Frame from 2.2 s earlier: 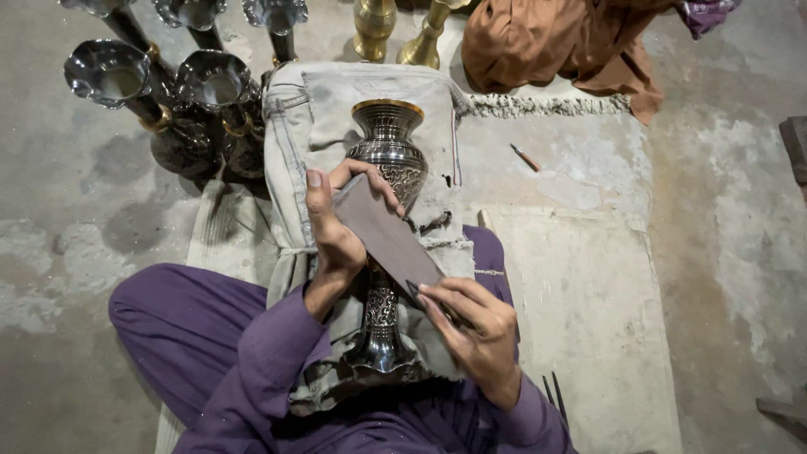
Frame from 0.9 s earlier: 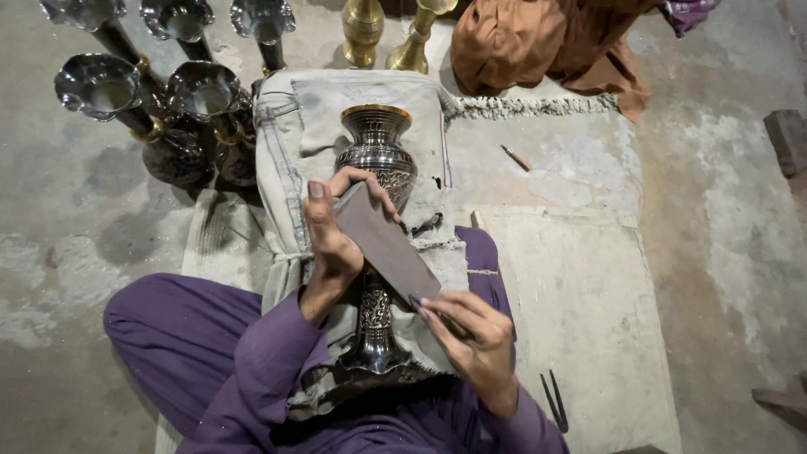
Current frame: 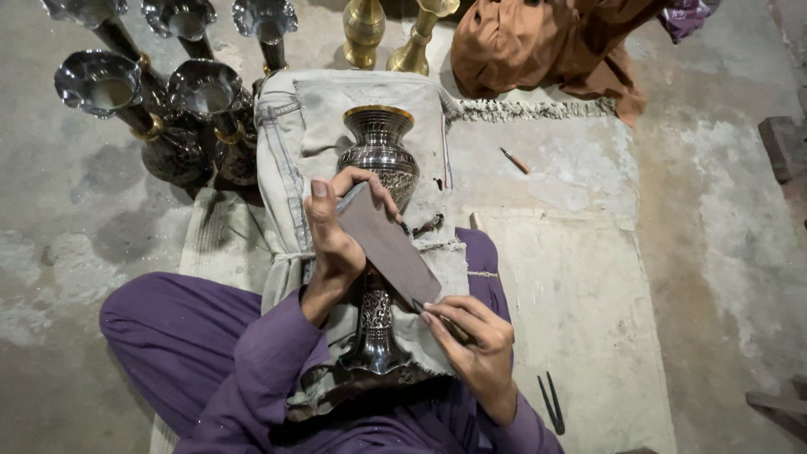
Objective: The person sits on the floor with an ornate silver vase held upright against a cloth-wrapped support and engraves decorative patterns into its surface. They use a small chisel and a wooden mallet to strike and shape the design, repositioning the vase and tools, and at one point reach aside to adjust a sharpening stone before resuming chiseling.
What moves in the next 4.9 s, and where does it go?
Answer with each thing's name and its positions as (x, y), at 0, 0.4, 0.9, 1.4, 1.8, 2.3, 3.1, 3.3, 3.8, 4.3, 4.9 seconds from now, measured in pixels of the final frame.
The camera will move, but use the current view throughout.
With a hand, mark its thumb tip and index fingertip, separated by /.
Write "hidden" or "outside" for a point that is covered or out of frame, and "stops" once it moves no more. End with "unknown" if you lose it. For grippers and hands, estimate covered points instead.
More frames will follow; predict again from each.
small engraving chisel: (444, 322) (442, 320) (439, 317) (450, 319) (447, 323) (448, 324) (438, 292) (478, 245) (464, 234) (455, 313) (451, 318)
left hand: (315, 181)/(377, 193) (315, 181)/(378, 196) (314, 183)/(377, 195) (310, 179)/(372, 193) (309, 181)/(374, 193) (310, 183)/(375, 196) (310, 178)/(374, 192) (309, 177)/(374, 191) (312, 178)/(375, 195) (290, 171)/(361, 183) (293, 174)/(364, 184)
right hand: (425, 312)/(426, 298) (424, 313)/(425, 299) (422, 310)/(422, 295) (436, 316)/(437, 297) (434, 318)/(433, 301) (436, 319)/(434, 303) (426, 290)/(426, 276) (459, 243)/(461, 225) (452, 234)/(450, 220) (445, 312)/(436, 297) (439, 316)/(431, 302)

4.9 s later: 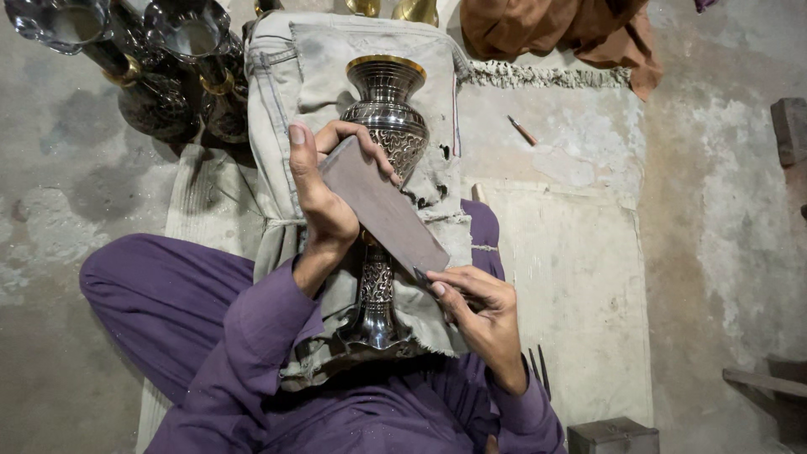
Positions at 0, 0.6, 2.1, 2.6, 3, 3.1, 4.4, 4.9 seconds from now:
small engraving chisel: (449, 290) (449, 294) (449, 301) (447, 295) (447, 294) (437, 282) (436, 277) (453, 296)
right hand: (437, 287)/(430, 273) (432, 294)/(432, 273) (432, 288)/(431, 272) (429, 287)/(428, 268) (429, 286)/(429, 268) (425, 280)/(425, 260) (420, 273)/(418, 252) (446, 296)/(442, 277)

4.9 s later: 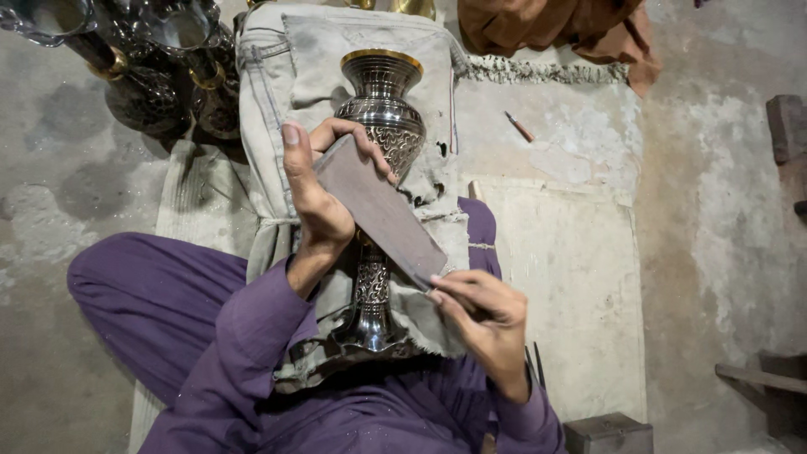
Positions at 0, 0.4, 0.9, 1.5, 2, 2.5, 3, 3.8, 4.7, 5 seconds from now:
small engraving chisel: (450, 296) (444, 292) (444, 296) (442, 299) (441, 300) (431, 290) (439, 296) (428, 283) stops
right hand: (443, 295)/(439, 277) (436, 292)/(433, 274) (432, 295)/(432, 275) (432, 303)/(431, 279) (430, 298)/(430, 280) (422, 289)/(422, 273) (426, 291)/(426, 274) (421, 283)/(419, 265) stops

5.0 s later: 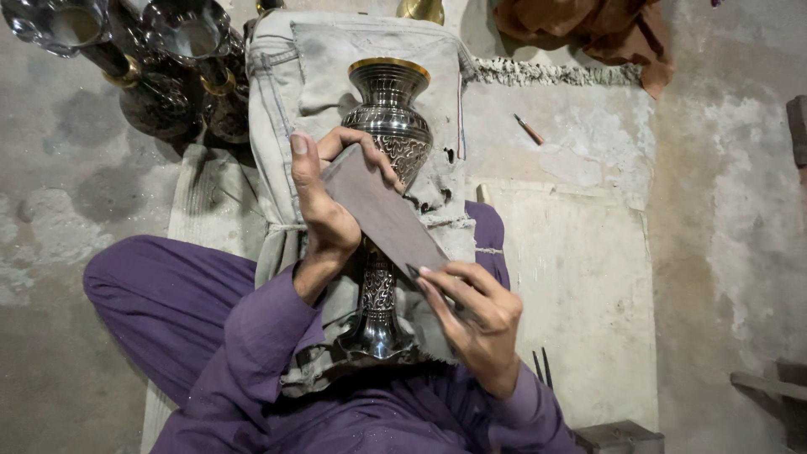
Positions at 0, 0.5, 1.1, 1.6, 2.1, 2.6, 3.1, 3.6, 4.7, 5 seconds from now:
small engraving chisel: (438, 290) (436, 285) (447, 303) (455, 306) (453, 301) (448, 294) (443, 286) (441, 280) (455, 304) (480, 274)
right hand: (429, 288)/(429, 271) (429, 286)/(429, 269) (435, 293)/(434, 276) (436, 293)/(436, 277) (437, 292)/(438, 274) (434, 286)/(434, 271) (434, 281)/(434, 266) (433, 280)/(433, 263) (438, 291)/(437, 275) (460, 255)/(458, 242)

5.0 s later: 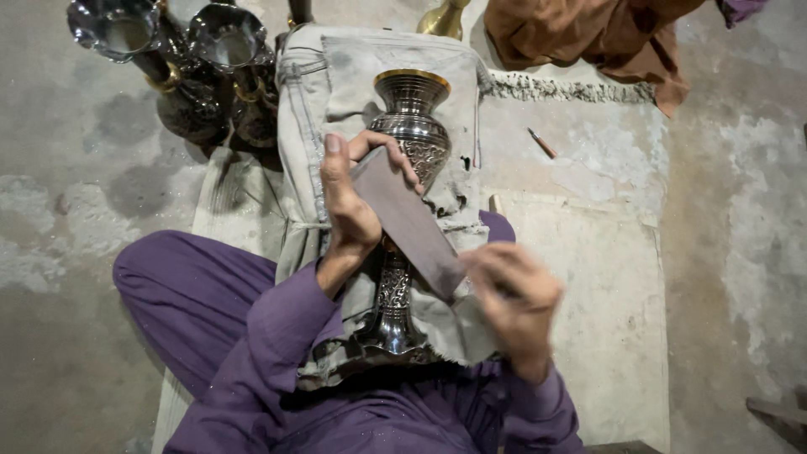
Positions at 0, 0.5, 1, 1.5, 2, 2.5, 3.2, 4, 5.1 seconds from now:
gray rectangular sharpening stone: (407, 222) (411, 223) (409, 217) (544, 227) (545, 293) stops
small engraving chisel: (492, 280) (516, 247) (483, 257) (566, 264) (558, 303) (568, 296) (370, 346) (310, 257) (387, 256)
engraved silver vase with gold trim: (414, 155) (414, 155) (414, 155) (414, 155) (403, 177) stops
long wooden mallet stick: (496, 204) (496, 204) (496, 204) (496, 204) (496, 204) (496, 204) (496, 204) (496, 204) (513, 263)
left hand: (323, 136)/(393, 157) (336, 141)/(404, 164) (330, 134)/(396, 155) (313, 176)/(334, 167) (360, 341)/(359, 318) (370, 335)/(375, 326) (363, 359)/(381, 355) (331, 282)/(290, 233) (393, 292)/(383, 242)
right hand: (473, 260)/(471, 248) (493, 241)/(498, 232) (427, 271)/(458, 210) (527, 249)/(554, 222) (527, 280)/(558, 280) (573, 273)/(574, 246) (404, 447)/(379, 439) (429, 347)/(421, 319) (511, 260)/(515, 248)

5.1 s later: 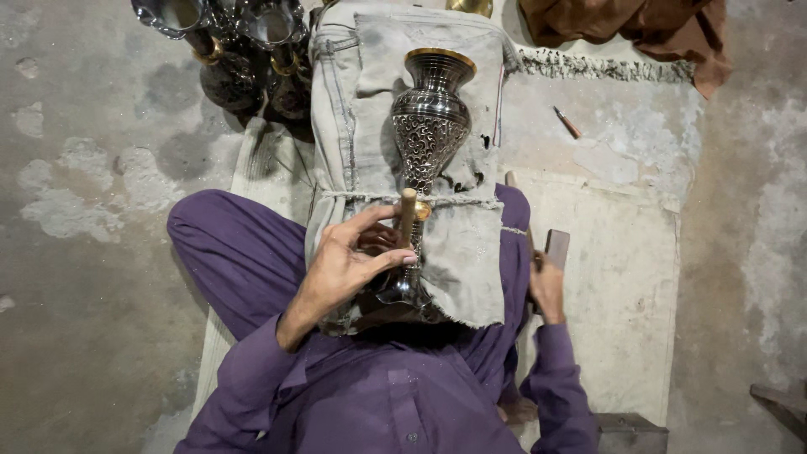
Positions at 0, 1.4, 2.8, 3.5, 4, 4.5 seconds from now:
small engraving chisel: (406, 224) (422, 226) (419, 225) (415, 226) (422, 225) (421, 224)
long wooden mallet stick: (526, 240) (546, 203) (546, 189) (547, 213) (541, 202) (559, 206)
left hand: (410, 257)/(403, 212) (415, 261)/(419, 214) (416, 258)/(415, 214) (414, 261)/(407, 214) (417, 259)/(415, 218) (415, 259)/(420, 214)
right hand: (525, 237)/(530, 225) (558, 242)/(540, 178) (554, 231)/(542, 155) (552, 242)/(520, 185) (555, 235)/(531, 174) (561, 236)/(526, 170)

